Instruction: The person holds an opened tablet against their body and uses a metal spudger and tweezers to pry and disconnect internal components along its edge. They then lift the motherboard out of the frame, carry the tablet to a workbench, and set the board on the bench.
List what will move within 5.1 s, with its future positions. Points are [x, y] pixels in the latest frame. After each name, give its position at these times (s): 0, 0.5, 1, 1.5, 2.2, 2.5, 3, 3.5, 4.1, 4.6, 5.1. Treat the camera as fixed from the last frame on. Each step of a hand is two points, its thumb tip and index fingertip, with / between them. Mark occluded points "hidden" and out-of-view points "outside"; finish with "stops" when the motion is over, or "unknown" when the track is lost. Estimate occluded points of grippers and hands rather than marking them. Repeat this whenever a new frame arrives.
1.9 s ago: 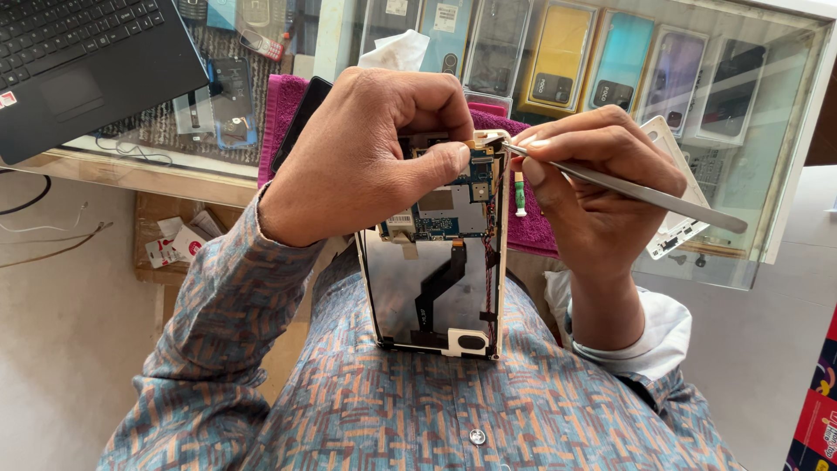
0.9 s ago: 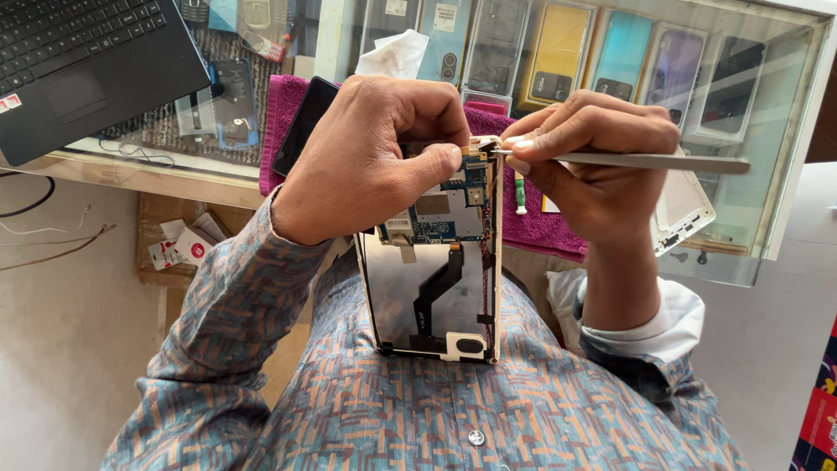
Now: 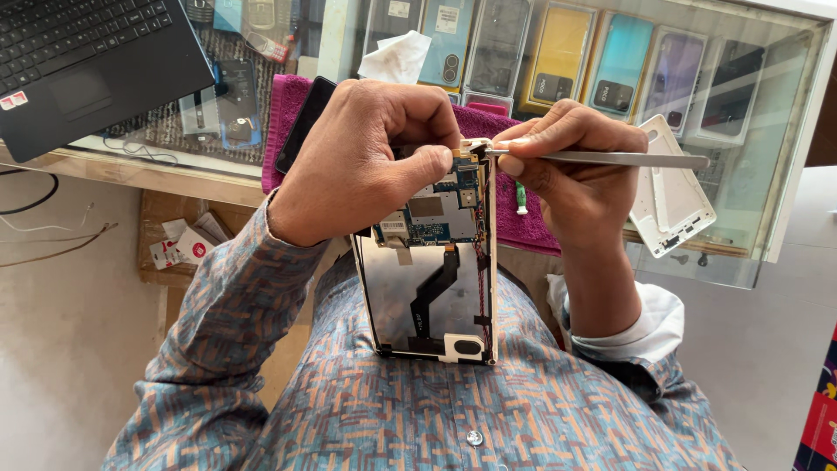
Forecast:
opened white tablet frame: [426, 256] [431, 258] [431, 257] [430, 252] [429, 247] [431, 246] [434, 245] [434, 244] [439, 245] [444, 245] [447, 242]
metal tweezers: [602, 157] [614, 157] [603, 158] [606, 155] [665, 164] [555, 150] [593, 152] [591, 173] [582, 200] [589, 202] [574, 209]
blue tablet motherboard: [433, 208] [440, 210] [440, 210] [439, 204] [436, 196] [440, 195] [440, 193] [443, 191] [449, 201] [454, 205] [458, 207]
left hand: [445, 153]/[444, 158] [453, 160]/[451, 159] [455, 159]/[452, 158] [454, 150]/[452, 150] [456, 146]/[448, 141] [463, 142]/[455, 140] [463, 138]/[452, 139] [464, 145]/[456, 134] [488, 161]/[488, 137] [505, 184]/[517, 158] [504, 165]/[504, 157]
right hand: [502, 160]/[518, 153] [512, 166]/[529, 155] [508, 166]/[523, 155] [517, 157]/[533, 152] [601, 137]/[563, 142] [512, 137]/[519, 120] [525, 163]/[539, 151] [522, 209]/[535, 181] [506, 192]/[532, 170] [511, 182]/[536, 168] [508, 173]/[531, 165]

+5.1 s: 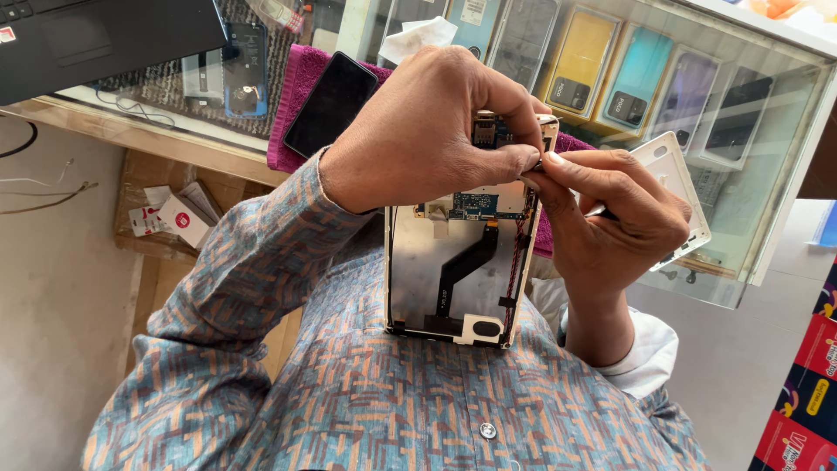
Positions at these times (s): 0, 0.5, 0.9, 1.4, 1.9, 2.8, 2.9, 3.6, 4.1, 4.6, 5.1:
opened white tablet frame: [460, 232] [464, 235] [466, 239] [470, 241] [473, 244] [475, 243] [475, 243] [469, 242] stops
metal tweezers: [595, 211] [599, 206] [605, 215] [612, 225] [610, 241] [617, 237] [623, 236] [647, 235] [649, 233] [631, 257] [626, 249]
blue tablet motherboard: [476, 196] [481, 200] [485, 203] [489, 205] [494, 206] [497, 207] [497, 207] [493, 212] stops
left hand: [529, 157]/[529, 149] [545, 157]/[538, 141] [545, 158]/[537, 146] [553, 160]/[542, 144] [561, 161]/[551, 148] [560, 153]/[557, 145] [561, 155]/[561, 148] [552, 176]/[543, 157] [555, 182]/[562, 156] [550, 187]/[551, 165] [555, 176]/[557, 155]
right hand: [530, 167]/[554, 161] [534, 175]/[566, 154] [551, 168]/[574, 158] [562, 165]/[586, 155] [566, 169]/[595, 159] [572, 165]/[593, 155] [571, 165]/[592, 157] [561, 182]/[601, 161] [553, 182]/[583, 175] [558, 181]/[597, 167] [566, 174]/[588, 171]

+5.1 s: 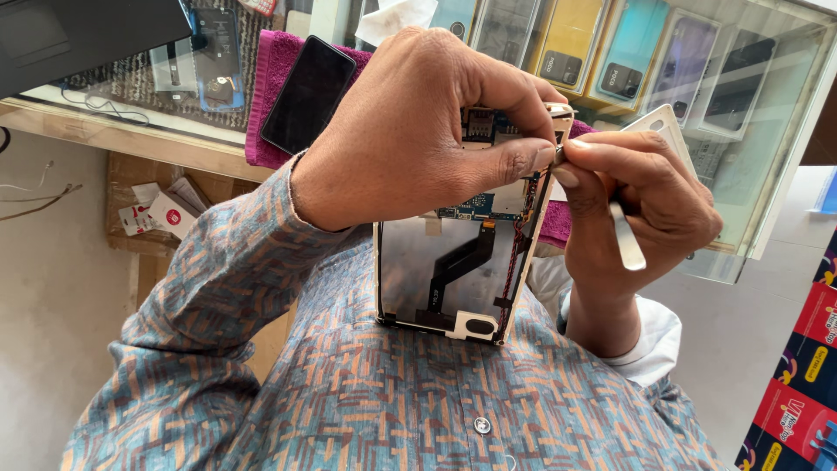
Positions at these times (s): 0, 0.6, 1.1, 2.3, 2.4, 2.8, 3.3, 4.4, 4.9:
metal tweezers: [624, 232] [632, 228] [611, 222] [605, 212] [610, 213] [626, 219] [637, 225] [656, 196] [655, 170]
left hand: [545, 159]/[546, 136] [550, 167]/[555, 135] [561, 163]/[566, 125] [547, 148]/[562, 121] [546, 150]/[561, 126] [561, 148]/[570, 121] [553, 149]/[554, 119] [549, 151]/[540, 131] [540, 146]/[535, 127]
right hand: [559, 156]/[582, 151] [566, 152]/[590, 142] [572, 149]/[586, 151] [559, 146]/[586, 137] [564, 141]/[589, 136] [592, 143]/[604, 140] [591, 154]/[601, 146] [578, 148]/[597, 132] [572, 145]/[597, 139]

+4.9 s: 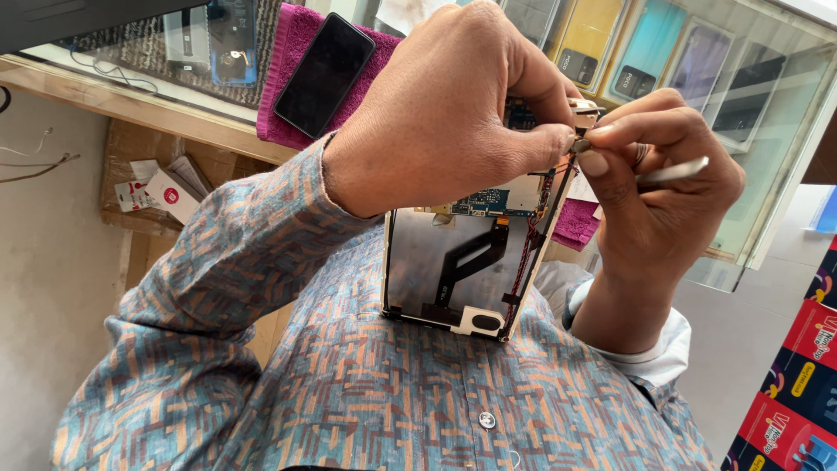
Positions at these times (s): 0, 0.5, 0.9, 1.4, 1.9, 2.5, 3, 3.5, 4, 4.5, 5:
metal tweezers: [664, 174] [651, 156] [656, 166] [649, 169] [657, 161] [644, 171] [665, 161] [649, 163] [668, 149] [658, 127] [646, 145]
left hand: [553, 143]/[548, 124] [571, 144]/[561, 127] [563, 141]/[552, 132] [567, 145]/[560, 129] [560, 145]/[573, 134] [565, 144]/[580, 133] [563, 141]/[573, 131] [565, 139]/[579, 127] [568, 158]/[577, 142] [570, 156]/[584, 141] [570, 154]/[575, 138]

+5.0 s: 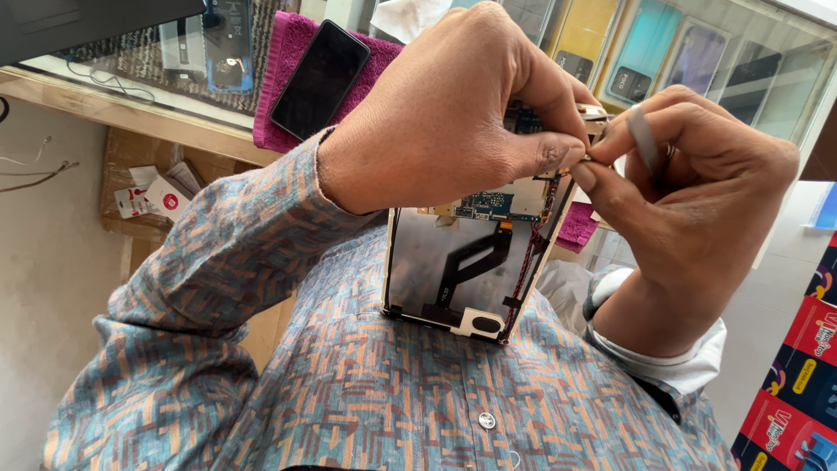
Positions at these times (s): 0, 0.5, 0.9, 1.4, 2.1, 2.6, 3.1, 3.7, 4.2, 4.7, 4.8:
metal tweezers: [646, 145] [665, 135] [669, 147] [667, 175] [655, 204] [648, 198] [671, 159] [668, 142] [663, 154] [673, 153] [680, 144]
blue tablet motherboard: [497, 198] [497, 197] [497, 196] [503, 197] [502, 201] [502, 205] [502, 204] [501, 199] [500, 200] [480, 167] [473, 163]
left hand: [569, 153]/[574, 138] [578, 152]/[581, 136] [576, 149]/[581, 130] [581, 143]/[578, 126] [576, 158]/[577, 136] [575, 160]/[583, 141] [585, 158]/[586, 138] [571, 153]/[576, 130] [574, 150]/[588, 130] [519, 104]/[539, 53] [516, 93]/[548, 66]
right hand: [573, 155]/[611, 144] [579, 160]/[613, 143] [584, 154]/[623, 147] [594, 155]/[626, 145] [595, 157]/[622, 145] [587, 154]/[616, 147] [599, 155]/[617, 147] [607, 147]/[622, 146] [598, 145]/[623, 140] [623, 168]/[625, 160] [636, 157]/[626, 145]

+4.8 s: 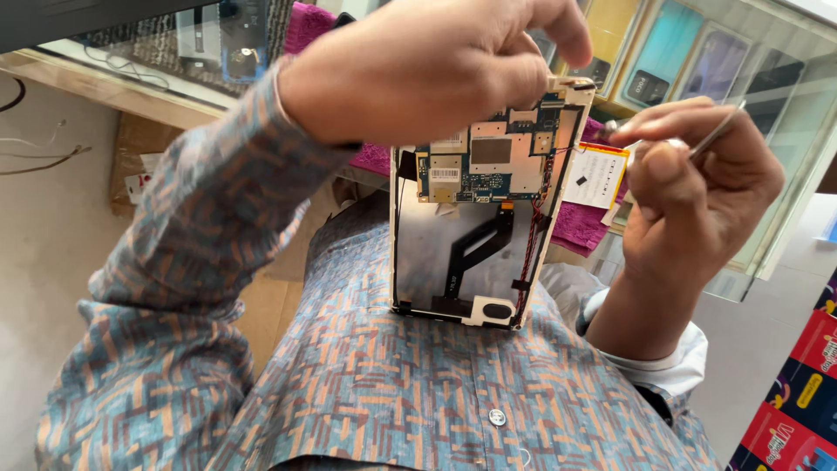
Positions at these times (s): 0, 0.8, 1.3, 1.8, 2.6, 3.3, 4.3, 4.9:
opened white tablet frame: [473, 207] [476, 167] [488, 137] [503, 144] [516, 132] [488, 108] [484, 122] [503, 116]
metal tweezers: [709, 139] [614, 138] [614, 82] [615, 12] [700, 65] [749, 240] [621, 260] [681, 274]
blue tablet motherboard: [489, 152] [491, 105] [505, 69] [527, 78] [550, 93] [592, 172] [541, 179] [582, 188]
left hand: [539, 78]/[574, 51] [358, 16]/[477, 46] [418, 25]/[545, 53] [440, 64]/[516, 73] [446, 42]/[530, 58] [410, 17]/[543, 5] [414, 50]/[468, 70] [411, 52]/[469, 61]
right hand: [662, 151]/[649, 139] [565, 165]/[558, 154] [659, 73]/[643, 69] [594, 9]/[610, 11] [636, 61]/[663, 54] [665, 200]/[697, 184] [579, 216]/[598, 214] [638, 226]/[678, 216]

